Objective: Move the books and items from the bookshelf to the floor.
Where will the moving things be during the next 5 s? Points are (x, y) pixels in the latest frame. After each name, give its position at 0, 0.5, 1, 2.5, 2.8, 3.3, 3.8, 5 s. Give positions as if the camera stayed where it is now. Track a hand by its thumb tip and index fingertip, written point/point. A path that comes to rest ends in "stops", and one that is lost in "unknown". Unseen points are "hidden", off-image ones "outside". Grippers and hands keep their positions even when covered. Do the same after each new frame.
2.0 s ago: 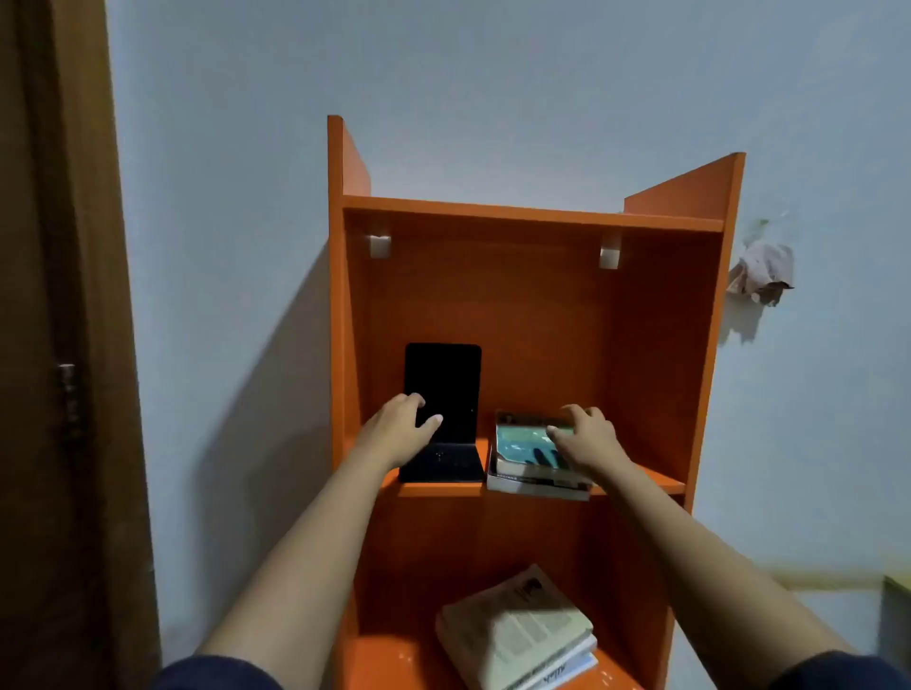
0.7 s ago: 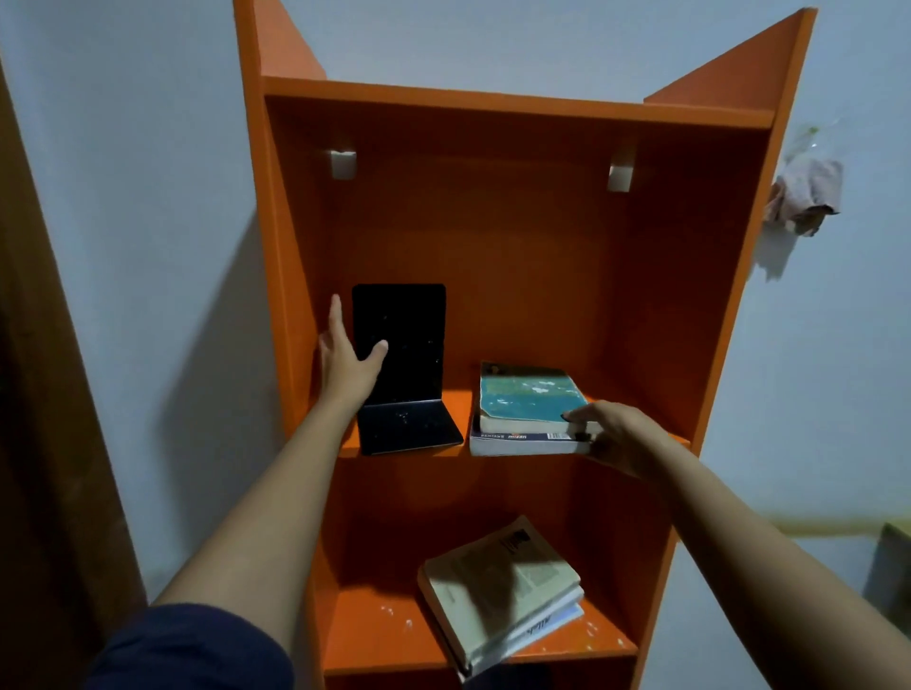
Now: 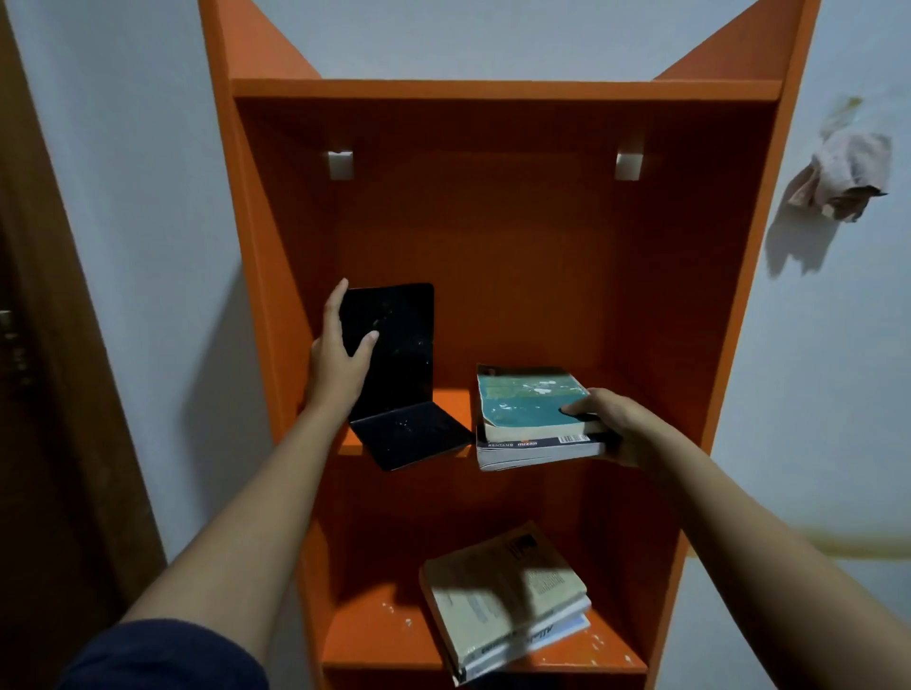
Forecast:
black metal bookend: (399, 377) (336, 515) outside outside outside outside outside outside
book stack with teal cover: (537, 414) (564, 538) outside outside outside outside outside outside
left hand: (376, 330)/(344, 279) (298, 455)/(264, 381) outside outside outside outside outside outside
right hand: (562, 415)/(562, 414) (602, 567)/(604, 506) outside outside outside outside outside outside

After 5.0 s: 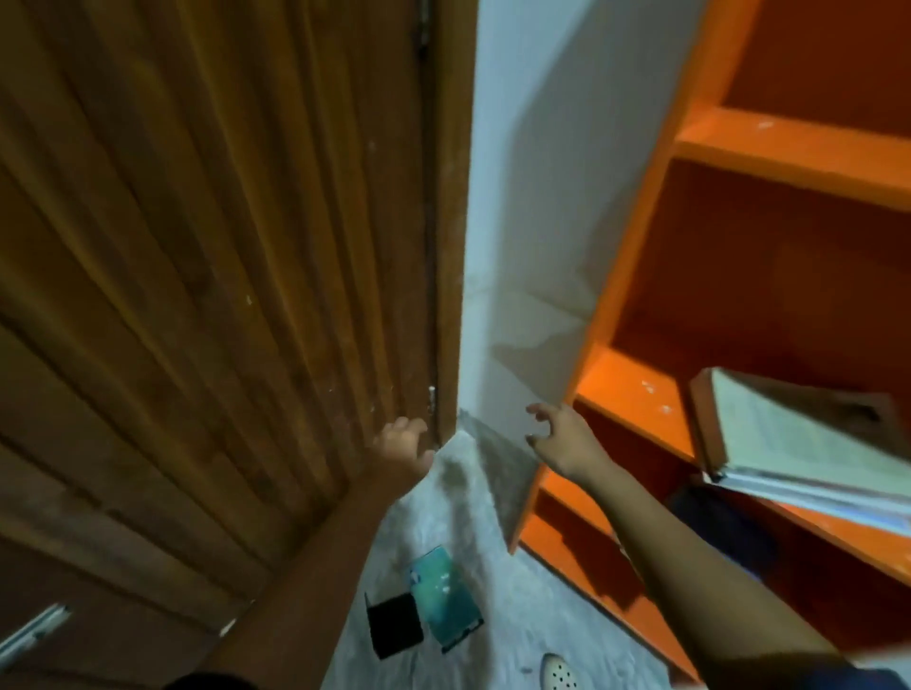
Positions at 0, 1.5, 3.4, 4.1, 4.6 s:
book stack with cream cover: (804, 444) (800, 462) (465, 524) (444, 596) (447, 610)
book stack with blue cover: (719, 526) (696, 566) (331, 568) (372, 609) (391, 618)
left hand: (435, 444)/(424, 436) (656, 563)/(645, 531) (303, 545)/(299, 533) (337, 608)/(322, 601) (357, 610)/(339, 605)
right hand: (530, 440)/(529, 411) (789, 499)/(863, 512) (482, 526)/(489, 498) (458, 598)/(457, 569) (465, 607)/(459, 584)

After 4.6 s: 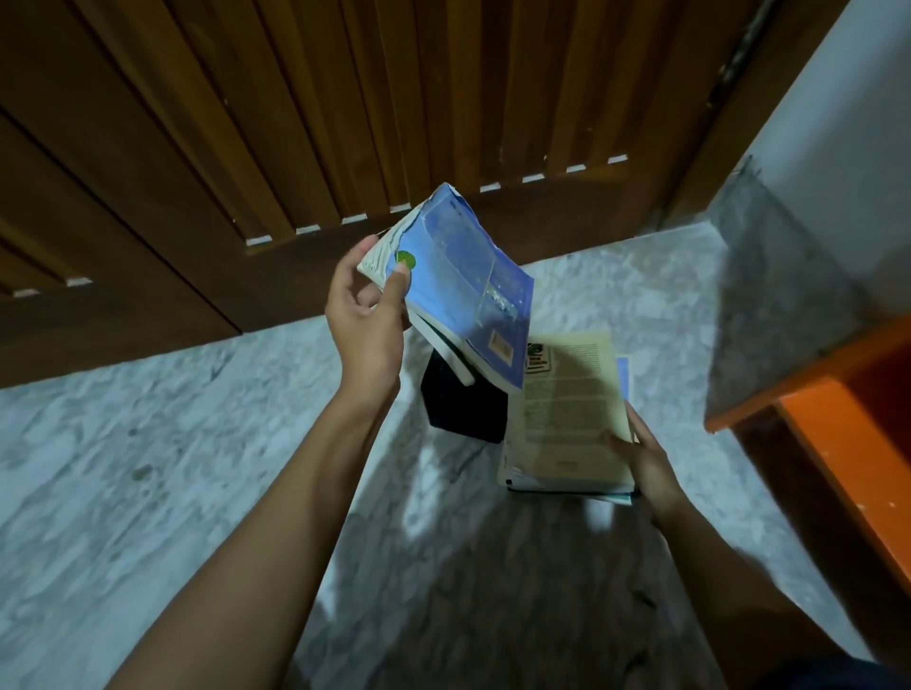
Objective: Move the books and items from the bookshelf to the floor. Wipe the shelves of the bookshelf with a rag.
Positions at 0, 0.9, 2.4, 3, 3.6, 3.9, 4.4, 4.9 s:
book stack with cream cover: (567, 413) (572, 474) (572, 474) hidden hidden hidden hidden hidden
book stack with blue cover: (458, 287) (598, 361) (589, 407) (796, 271) (796, 271) hidden hidden hidden
left hand: (403, 265)/(376, 240) (542, 347)/(515, 318) (531, 437)/(514, 408) unknown
right hand: (597, 434)/(604, 395) (634, 385)/(612, 379) (629, 438)/(644, 429) unknown

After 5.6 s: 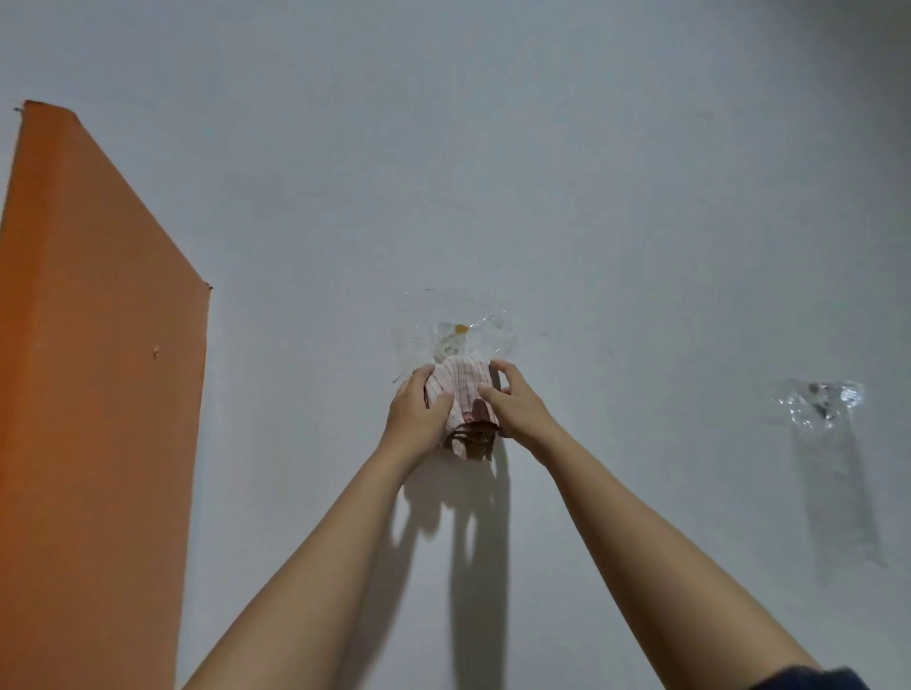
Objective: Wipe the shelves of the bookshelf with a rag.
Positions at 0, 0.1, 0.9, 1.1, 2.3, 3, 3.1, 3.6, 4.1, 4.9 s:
pale striped rag: (464, 403) (466, 401) (560, 454) (577, 549) outside outside outside outside outside outside
left hand: (446, 391)/(434, 364) (446, 388)/(440, 363) (512, 423)/(509, 384) (487, 571)/(492, 481) outside outside outside unknown
right hand: (480, 385)/(486, 362) (481, 386)/(484, 360) (548, 408)/(543, 398) (555, 523)/(538, 503) outside outside outside outside unknown

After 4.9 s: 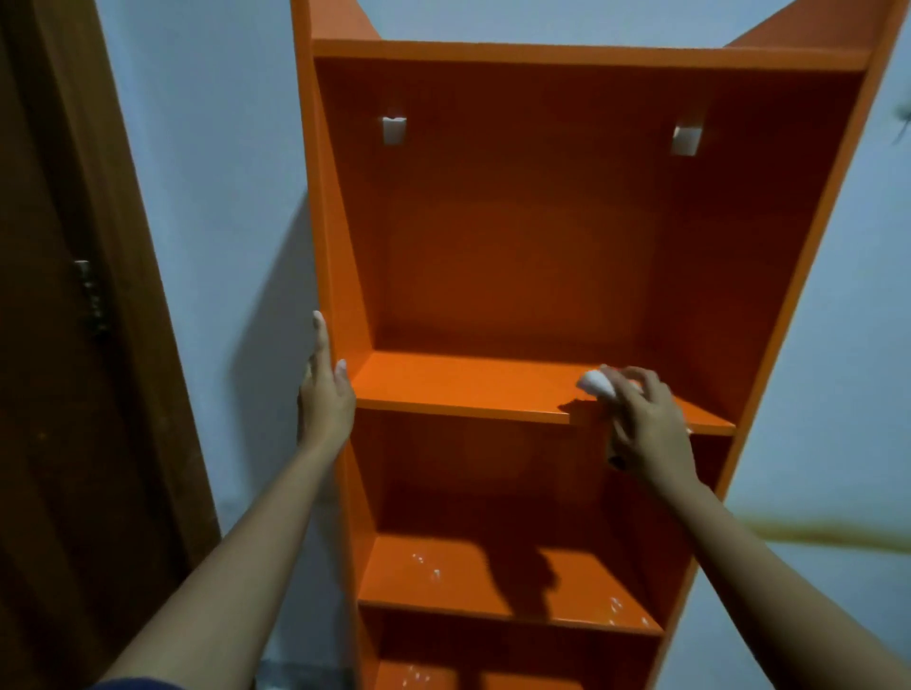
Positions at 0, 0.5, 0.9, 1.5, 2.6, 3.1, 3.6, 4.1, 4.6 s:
pale striped rag: (604, 398) (521, 431) (408, 436) (486, 552) (495, 599) (468, 543) (402, 558) (453, 609) (545, 649)
left hand: (345, 356)/(314, 307) (345, 369)/(318, 319) (348, 373)/(317, 319) (382, 515)/(381, 497) (402, 597)/(398, 591) (357, 541)/(342, 560) (361, 544)/(332, 531) (355, 544)/(329, 522) (358, 549)/(333, 520)
right hand: (611, 407)/(605, 368) (534, 423)/(530, 393) (413, 425)/(403, 393) (492, 531)/(484, 514) (502, 597)/(492, 571) (468, 514)/(456, 509) (393, 543)/(382, 540) (442, 594)/(425, 598) (555, 631)/(556, 610)

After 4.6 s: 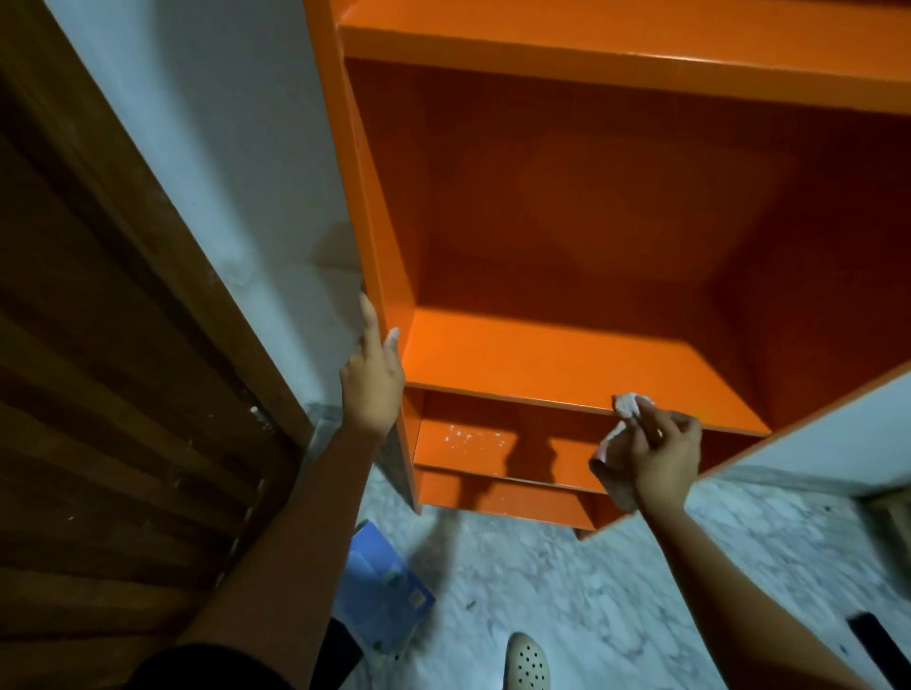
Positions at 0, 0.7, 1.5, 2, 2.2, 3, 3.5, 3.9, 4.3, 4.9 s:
pale striped rag: (621, 441) (447, 429) (530, 450) (464, 422) (448, 427) (445, 458) (490, 479) (526, 488) (536, 489) (538, 487)
left hand: (394, 329)/(355, 292) (393, 326)/(356, 295) (414, 438)/(394, 420) (415, 442)/(390, 424) (416, 444)/(392, 427) (415, 442)/(391, 435) (414, 443)/(392, 433) (415, 448)/(390, 435) (414, 456)/(393, 441) (412, 457)/(392, 444)
right hand: (636, 426)/(639, 405) (461, 403)/(462, 386) (540, 436)/(549, 434) (449, 411)/(450, 404) (441, 419)/(426, 415) (432, 452)/(423, 453) (476, 471)/(466, 477) (512, 478)/(498, 481) (521, 473)/(509, 477) (518, 467)/(510, 472)

